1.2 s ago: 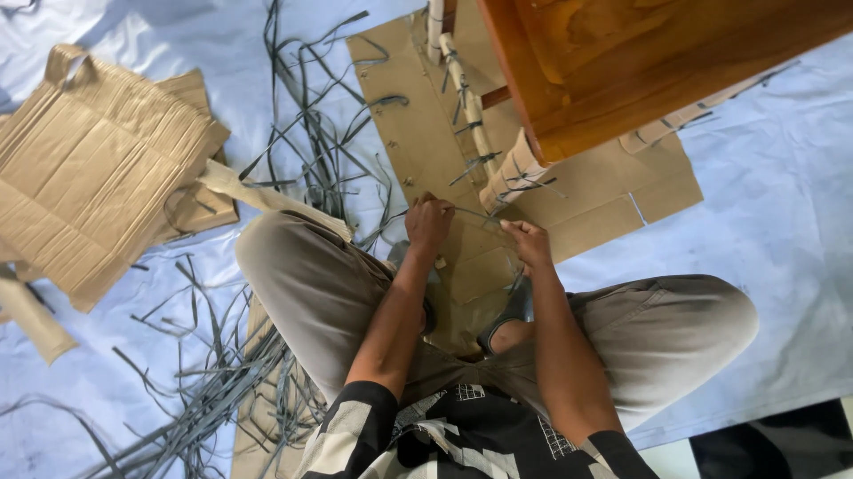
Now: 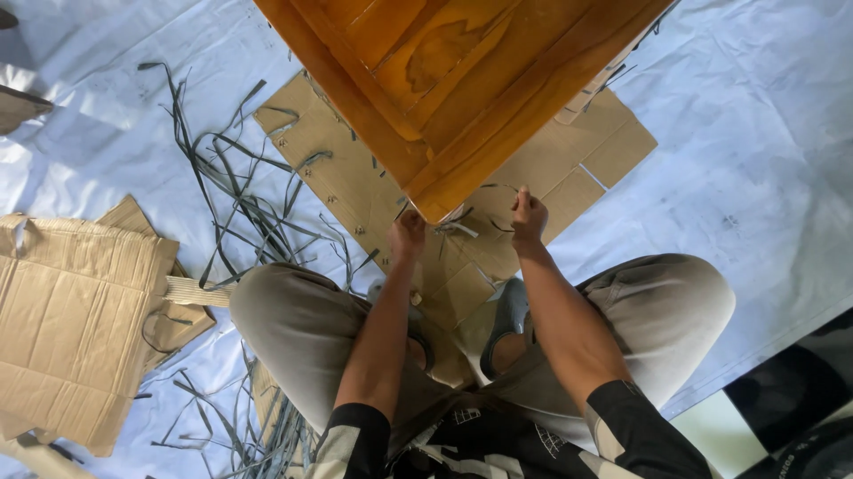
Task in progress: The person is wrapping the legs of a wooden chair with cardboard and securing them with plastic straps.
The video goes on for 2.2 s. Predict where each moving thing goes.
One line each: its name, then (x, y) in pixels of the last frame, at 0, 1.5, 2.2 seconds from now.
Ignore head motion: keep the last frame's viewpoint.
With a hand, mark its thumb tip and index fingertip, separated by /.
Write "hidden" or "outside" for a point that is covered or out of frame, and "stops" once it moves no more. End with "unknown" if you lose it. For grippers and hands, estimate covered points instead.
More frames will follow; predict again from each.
gray plastic strap: (488, 186) (448, 231) (450, 229)
left hand: (418, 215)/(421, 212) (438, 233)/(439, 235) (444, 227)/(445, 234)
right hand: (524, 187)/(515, 201) (467, 239)/(469, 240) (458, 249)/(457, 248)

